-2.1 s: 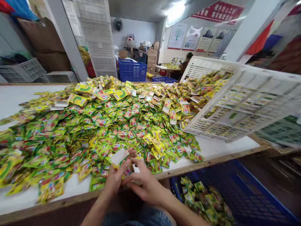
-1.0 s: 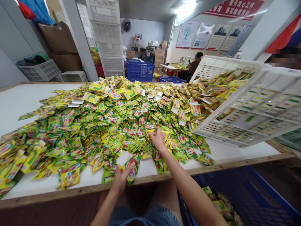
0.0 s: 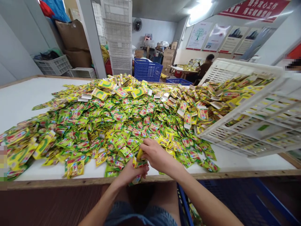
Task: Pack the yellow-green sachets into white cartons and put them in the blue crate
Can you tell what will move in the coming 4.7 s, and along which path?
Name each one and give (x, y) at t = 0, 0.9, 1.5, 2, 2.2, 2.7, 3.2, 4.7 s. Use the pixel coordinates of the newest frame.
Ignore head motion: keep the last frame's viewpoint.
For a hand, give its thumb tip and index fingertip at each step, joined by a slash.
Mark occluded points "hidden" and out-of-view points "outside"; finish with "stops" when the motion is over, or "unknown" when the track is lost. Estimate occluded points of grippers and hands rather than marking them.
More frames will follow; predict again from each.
yellow-green carton with white flap: (139, 171) (138, 170) (140, 167) (141, 163) (140, 164) (139, 166) (139, 166) hidden
bunch of yellow sachets: (140, 154) (138, 158) (139, 160) hidden hidden hidden hidden hidden
left hand: (150, 167)/(146, 167) (149, 169)/(147, 164) (147, 171)/(149, 162) (148, 168)/(146, 155) (144, 166)/(135, 151) (136, 161)/(136, 154) (138, 160)/(140, 158) (139, 166)/(140, 163)
right hand: (145, 153)/(143, 156) (141, 158)/(140, 154) (143, 158)/(141, 157) (146, 164)/(145, 162) (148, 164)/(148, 158) (145, 162)/(142, 157) (143, 160)/(141, 160) (185, 120)/(183, 119)

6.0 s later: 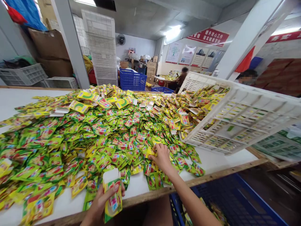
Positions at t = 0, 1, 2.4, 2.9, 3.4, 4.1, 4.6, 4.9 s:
yellow-green carton with white flap: (113, 196) (114, 196) (125, 197) (124, 196) (124, 197) (120, 195) (120, 191) (115, 194)
bunch of yellow sachets: (150, 152) (144, 150) (124, 175) (123, 174) (122, 179) hidden hidden hidden
left hand: (119, 183)/(122, 173) (119, 183)/(119, 173) (138, 187)/(134, 186) (137, 187)/(133, 183) (138, 188)/(135, 184) (133, 189)/(133, 176) (131, 187)/(129, 175) (121, 190)/(115, 178)
right hand: (151, 154)/(153, 150) (145, 153)/(144, 148) (128, 172)/(126, 172) (127, 174)/(127, 169) (128, 176)/(126, 174) (123, 181)/(125, 186) (132, 184)/(130, 179) (130, 185)/(127, 180)

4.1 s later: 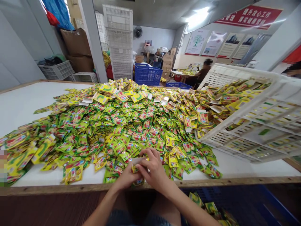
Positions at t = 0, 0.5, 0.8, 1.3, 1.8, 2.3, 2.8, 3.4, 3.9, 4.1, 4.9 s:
yellow-green carton with white flap: (138, 173) (138, 170) (135, 171) (135, 173) (135, 173) (135, 174) (220, 207) hidden hidden hidden hidden
yellow-green carton with white flap: (188, 124) (188, 124) (188, 124) (188, 124) (188, 124) (188, 124) (188, 124) (189, 120) (133, 171) (133, 169) (131, 167)
left hand: (146, 173)/(146, 162) (144, 171)/(142, 161) (135, 172)/(130, 161) (132, 167)/(133, 161) (133, 166)/(135, 163) (133, 167)/(134, 167) (127, 168)/(129, 166) (130, 169)/(131, 168) (136, 174)/(138, 166) (138, 172)/(140, 170) (136, 171)/(137, 167)
right hand: (137, 165)/(139, 169) (145, 169)/(143, 164) (143, 169)/(141, 165) (141, 167)/(137, 164) (139, 167)/(138, 165) (140, 170)/(137, 167) (211, 173)/(209, 169) (188, 119)/(187, 118) (141, 178)/(139, 180) (159, 145)/(160, 150) (175, 139)/(178, 145)

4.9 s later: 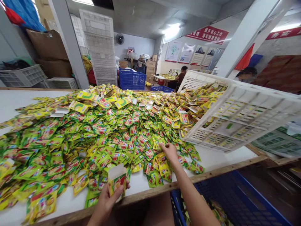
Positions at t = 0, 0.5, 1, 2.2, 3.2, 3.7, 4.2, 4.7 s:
yellow-green carton with white flap: (118, 182) (118, 183) (118, 182) (117, 191) (130, 184) (129, 180) (128, 180) (124, 179)
bunch of yellow-green sachets: (160, 144) (159, 145) (139, 151) (118, 176) hidden hidden hidden hidden
left hand: (123, 185)/(124, 180) (124, 186)/(125, 181) (125, 183)/(127, 186) (129, 187)/(127, 186) (133, 185)/(130, 172) (126, 186)/(126, 175) (125, 181)/(126, 177) (125, 184)/(127, 177)
right hand: (161, 142)/(165, 148) (158, 142)/(162, 143) (141, 154)/(141, 148) (120, 180)/(122, 181) (137, 180)/(136, 175) (136, 179)/(133, 177) (135, 177)/(134, 175) (132, 184)/(131, 177)

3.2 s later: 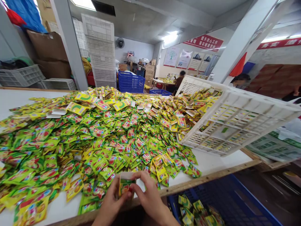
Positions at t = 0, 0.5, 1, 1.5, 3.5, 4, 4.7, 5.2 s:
yellow-green carton with white flap: (166, 124) (166, 124) (166, 124) (166, 124) hidden (153, 132) (118, 186) (119, 185)
bunch of yellow sachets: hidden hidden hidden hidden hidden hidden (162, 159) (153, 135)
left hand: (129, 189)/(127, 176) (123, 190)/(123, 179) (122, 185)/(123, 181) (121, 188)/(124, 181) (124, 188)/(124, 183) (119, 185)/(122, 179) (124, 189)/(124, 185) (125, 189)/(124, 184)
right hand: (134, 184)/(133, 179) (133, 183)/(130, 180) (132, 181)/(131, 179) (129, 188)/(128, 181) unknown

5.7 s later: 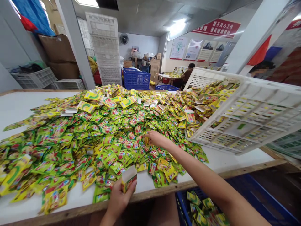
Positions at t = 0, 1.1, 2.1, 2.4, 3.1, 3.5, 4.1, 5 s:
yellow-green carton with white flap: (129, 179) (127, 176) (128, 181) (127, 180) (129, 180) (127, 185) (126, 188) hidden
bunch of yellow sachets: (146, 139) (139, 166) (127, 170) hidden hidden hidden hidden hidden
left hand: (135, 182)/(135, 179) (132, 177)/(134, 172) (136, 180)/(134, 180) (135, 181)/(134, 175) (130, 182)/(122, 170) (125, 182)/(125, 177) (124, 181)/(127, 177) (126, 184)/(128, 180)
right hand: (150, 141)/(144, 138) (134, 164)/(132, 164) (129, 172)/(126, 169) (126, 175)/(127, 176) (136, 178)/(135, 174) (132, 176)/(128, 173) (130, 179)/(128, 178) (184, 156)/(183, 154)

